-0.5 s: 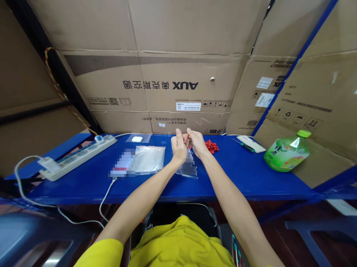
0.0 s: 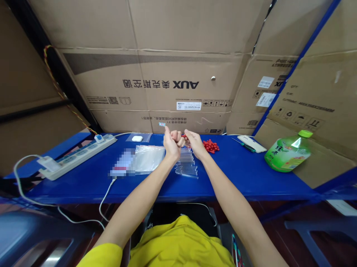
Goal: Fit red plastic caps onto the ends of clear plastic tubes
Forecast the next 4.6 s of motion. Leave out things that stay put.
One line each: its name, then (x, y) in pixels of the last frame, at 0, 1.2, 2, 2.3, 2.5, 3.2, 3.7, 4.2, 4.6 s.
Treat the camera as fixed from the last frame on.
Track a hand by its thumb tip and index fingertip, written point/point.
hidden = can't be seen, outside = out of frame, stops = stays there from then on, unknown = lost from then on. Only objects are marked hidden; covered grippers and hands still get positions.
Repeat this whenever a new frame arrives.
left hand: (164, 125)/(173, 142) (172, 124)/(174, 141) (177, 124)/(175, 141) (176, 125)/(175, 142) (174, 125)/(175, 141) (171, 123)/(172, 140) (178, 127)/(176, 143) (169, 124)/(171, 140) (175, 125)/(179, 142)
right hand: (186, 131)/(187, 140) (184, 139)/(181, 141) (185, 142)/(186, 146) (185, 143)/(183, 144) (186, 142)/(182, 143) (184, 141)/(182, 142) (186, 143)/(182, 144) (186, 138)/(189, 144) (191, 130)/(190, 137)

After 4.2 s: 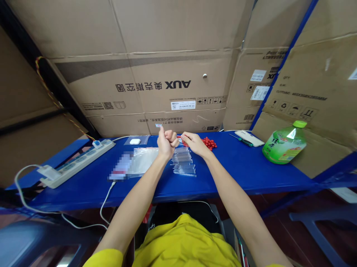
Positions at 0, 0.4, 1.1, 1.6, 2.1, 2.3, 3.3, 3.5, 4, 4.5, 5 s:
clear tube with red cap: (178, 137) (183, 134) (184, 124) (186, 131) (182, 130) (178, 132) (177, 133) (179, 133) (178, 132) (185, 139) (186, 140)
left hand: (162, 125)/(166, 141) (169, 126)/(174, 142) (167, 125)/(172, 135) (184, 134)/(185, 133) unknown
right hand: (181, 137)/(185, 144) (185, 129)/(185, 136) (192, 127)/(191, 129) (187, 133)/(186, 131) (184, 133)/(179, 136) (182, 136)/(181, 140) (180, 138)/(182, 142) (182, 138)/(183, 141) (185, 137)/(184, 133) (186, 142)/(183, 138) (186, 142)/(185, 142)

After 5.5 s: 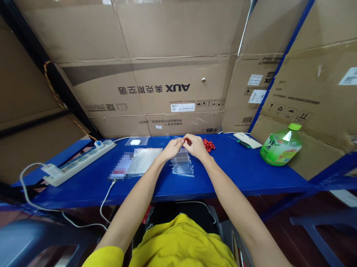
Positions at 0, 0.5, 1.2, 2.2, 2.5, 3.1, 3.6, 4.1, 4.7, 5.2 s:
clear tube with red cap: (185, 141) (185, 140) (184, 141) (199, 127) (209, 128) (208, 135) hidden hidden hidden hidden
clear tube with red cap: hidden hidden hidden hidden hidden hidden hidden hidden (183, 137) (177, 125)
left hand: (185, 140)/(185, 146) (184, 141)/(183, 146) (183, 140)/(182, 146) (185, 136)/(182, 146) (188, 143)/(188, 145) (185, 150)/(184, 150) (181, 144)/(181, 146) (181, 142)/(184, 138) (184, 139)/(186, 138) (180, 124)/(176, 125)
right hand: (185, 142)/(183, 142) (185, 143)/(183, 142) (185, 143)/(183, 142) (200, 125)/(196, 126) (208, 127)/(210, 128) (203, 135)/(204, 137) (202, 137)/(203, 140) (202, 133)/(202, 136) (194, 134)/(193, 138) (183, 137)/(183, 143)

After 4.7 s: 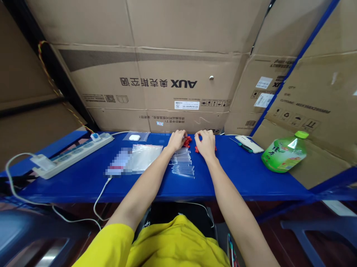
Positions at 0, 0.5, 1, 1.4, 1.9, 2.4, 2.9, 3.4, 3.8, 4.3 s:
clear tube with red cap: (185, 136) (181, 123) (192, 139) (189, 139) (198, 138) (199, 137) (201, 136) (192, 137) stops
left hand: (185, 138)/(187, 137) (184, 123)/(179, 123) (191, 143)/(196, 145) (189, 143)/(193, 148) (199, 142)/(192, 150) (197, 141)/(192, 150) (199, 139)/(196, 147) (189, 140)/(191, 143) stops
right hand: (197, 134)/(196, 138) (185, 136)/(184, 143) (193, 134)/(190, 141) (191, 134)/(189, 143) (199, 129)/(201, 139) (205, 129)/(201, 139) (209, 128)/(199, 137) (195, 131)/(192, 140) stops

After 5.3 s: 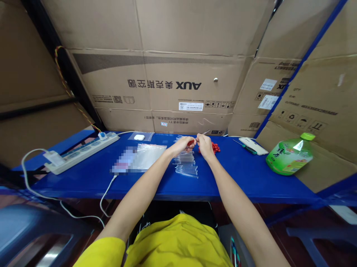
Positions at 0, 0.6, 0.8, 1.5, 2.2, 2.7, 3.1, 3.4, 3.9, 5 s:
clear tube with red cap: (196, 139) (194, 138) (196, 138) (200, 138) (168, 132) (174, 132) (191, 135) (209, 135) (220, 140) hidden
left hand: (194, 141)/(194, 144) (192, 139)/(193, 142) (192, 138)/(194, 142) (199, 139)/(197, 147) (172, 129)/(173, 130) (176, 132)/(175, 132) (188, 134)/(187, 138) (189, 137)/(190, 137) (185, 143)/(188, 142) (187, 128)/(184, 124)
right hand: (198, 134)/(197, 143) (197, 134)/(193, 142) (199, 132)/(196, 142) (206, 128)/(204, 141) (187, 143)/(186, 141) (184, 152)/(181, 152) (193, 140)/(193, 133) (204, 137)/(204, 135) (213, 145)/(215, 143) (195, 133)/(197, 142)

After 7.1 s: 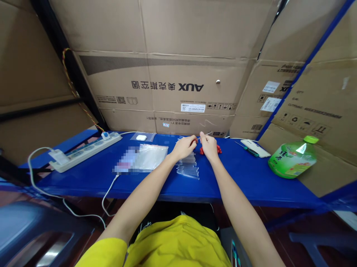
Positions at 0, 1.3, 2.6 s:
right hand: (201, 132)/(201, 144) (200, 135)/(198, 144) (212, 132)/(207, 140)

